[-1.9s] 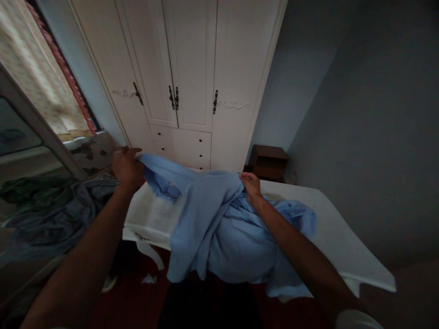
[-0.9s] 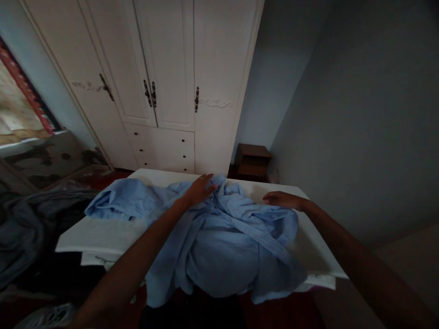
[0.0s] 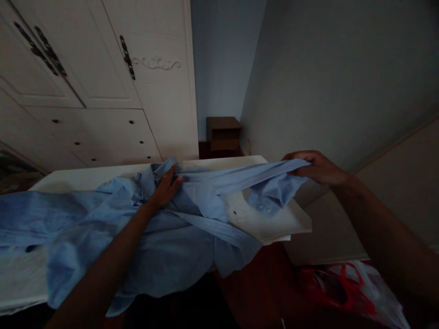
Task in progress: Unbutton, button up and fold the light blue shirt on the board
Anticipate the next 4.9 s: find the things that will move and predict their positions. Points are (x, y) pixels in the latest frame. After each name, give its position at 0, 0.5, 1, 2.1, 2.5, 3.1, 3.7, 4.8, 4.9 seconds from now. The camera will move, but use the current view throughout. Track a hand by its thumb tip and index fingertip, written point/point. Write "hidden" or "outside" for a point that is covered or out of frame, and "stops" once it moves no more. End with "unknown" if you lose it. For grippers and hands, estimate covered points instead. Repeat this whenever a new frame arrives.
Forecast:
light blue shirt: (159, 228) (154, 229) (157, 238) (161, 229) (164, 226) (164, 228) (168, 229) (173, 221) (172, 223)
left hand: (182, 179)/(177, 165) (181, 179)/(181, 171) (145, 166)/(159, 168) unknown
right hand: (286, 174)/(288, 171) (284, 200)/(282, 198) (256, 217)/(253, 217) (150, 186)/(153, 185) (157, 161)/(160, 167) (166, 166)/(168, 166) (210, 178)/(206, 172) (195, 167)/(185, 160) (189, 171)/(175, 167)

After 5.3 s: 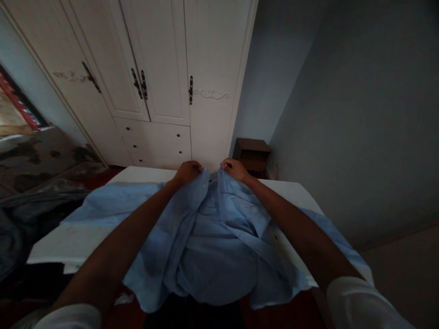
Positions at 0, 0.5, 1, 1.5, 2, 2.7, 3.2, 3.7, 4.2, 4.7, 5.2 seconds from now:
light blue shirt: (211, 228) (212, 231) (210, 230) (208, 231) (210, 243) (209, 244) (211, 240) (209, 234) (210, 222) (212, 226) (212, 227)
left hand: (200, 171)/(201, 171) (187, 179)/(188, 175) (162, 306)/(162, 293) (181, 297)/(169, 277) (172, 311)/(167, 310) (202, 302)/(200, 281) (187, 198)/(187, 188) (177, 183)/(173, 183) (181, 162)/(179, 162) (187, 166)/(184, 165) (210, 200)/(207, 199)
right hand: (223, 170)/(220, 170) (221, 189)/(220, 180) (281, 262)/(276, 248) (290, 282)/(290, 262) (280, 293)/(292, 300) (235, 301)/(231, 282) (248, 220)/(241, 209) (232, 181)/(234, 181) (238, 173)/(237, 174) (234, 176)/(232, 174) (213, 197)/(208, 194)

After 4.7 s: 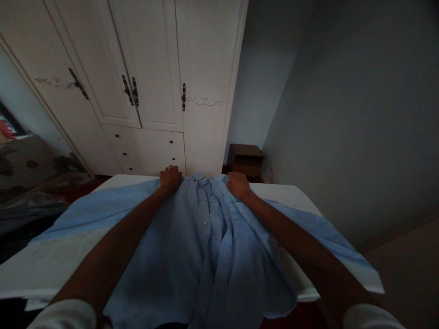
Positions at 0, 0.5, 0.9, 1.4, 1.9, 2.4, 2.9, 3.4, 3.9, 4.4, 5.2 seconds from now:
left hand: (181, 172)/(177, 171) (207, 207)/(203, 206) (224, 246)/(225, 249) (263, 303)/(264, 276) (264, 294)/(269, 284) (264, 306)/(266, 269) (269, 306)/(265, 269) (280, 299)/(264, 262) (290, 295)/(263, 256) (289, 314)/(270, 279) (288, 306)/(266, 267)
right hand: (231, 181)/(229, 178) (210, 204)/(205, 200) (215, 212)/(215, 208) (215, 225)/(214, 221) (218, 223)/(218, 218) (220, 220)/(222, 216) (223, 217)/(224, 213) stops

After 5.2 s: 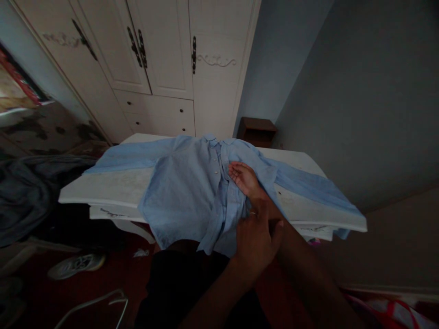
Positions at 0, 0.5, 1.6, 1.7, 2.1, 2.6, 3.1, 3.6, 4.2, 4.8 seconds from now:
left hand: (279, 222)/(266, 200) (266, 236)/(266, 243) (210, 259)/(215, 249) (210, 262)/(218, 250) (218, 266)/(225, 255) (209, 277)/(225, 265) (212, 246)/(211, 245) (213, 248)/(211, 249) (207, 237)/(205, 239) (213, 241)/(209, 243)
right hand: (233, 167)/(235, 163) (232, 167)/(234, 163) (223, 188)/(223, 179) (224, 208)/(224, 195) (215, 245)/(224, 256) (220, 241)/(219, 241) (225, 244)/(220, 240) (220, 236)/(226, 231) (229, 237)/(227, 236) (224, 237)/(224, 244)

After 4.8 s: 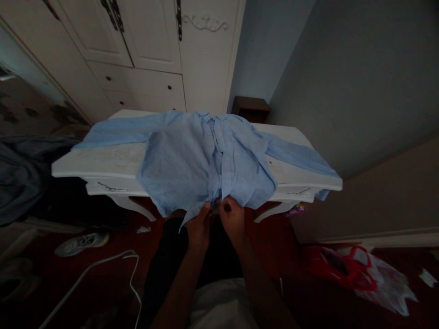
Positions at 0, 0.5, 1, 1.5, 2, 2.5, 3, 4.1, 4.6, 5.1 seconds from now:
left hand: (209, 203)/(206, 206) (224, 210)/(217, 206) (222, 208)/(217, 205) (222, 212)/(221, 212) (235, 245)/(232, 259) (230, 205)/(228, 200) (225, 203)/(228, 200) (226, 202)/(231, 197) stops
right hand: (220, 201)/(220, 207) (229, 209)/(226, 213) (228, 206)/(225, 205) (228, 203)/(233, 211) (231, 204)/(232, 210) (230, 203)/(229, 202) (232, 201)/(229, 200) (235, 200)/(235, 194) stops

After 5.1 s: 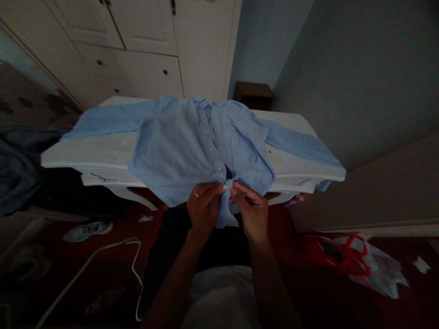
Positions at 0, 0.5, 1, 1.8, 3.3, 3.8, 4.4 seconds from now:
left hand: (220, 190)/(226, 187) (218, 188)/(220, 185) (215, 188)/(215, 184) (222, 193)/(222, 185) (224, 196)/(230, 190) (224, 197)/(222, 185) (222, 186)/(214, 179)
right hand: (231, 191)/(231, 183) (224, 193)/(222, 185) (214, 191)/(214, 181) (223, 189)/(230, 173) (233, 191)/(229, 189) (235, 191)/(229, 189) (222, 190)/(224, 185)

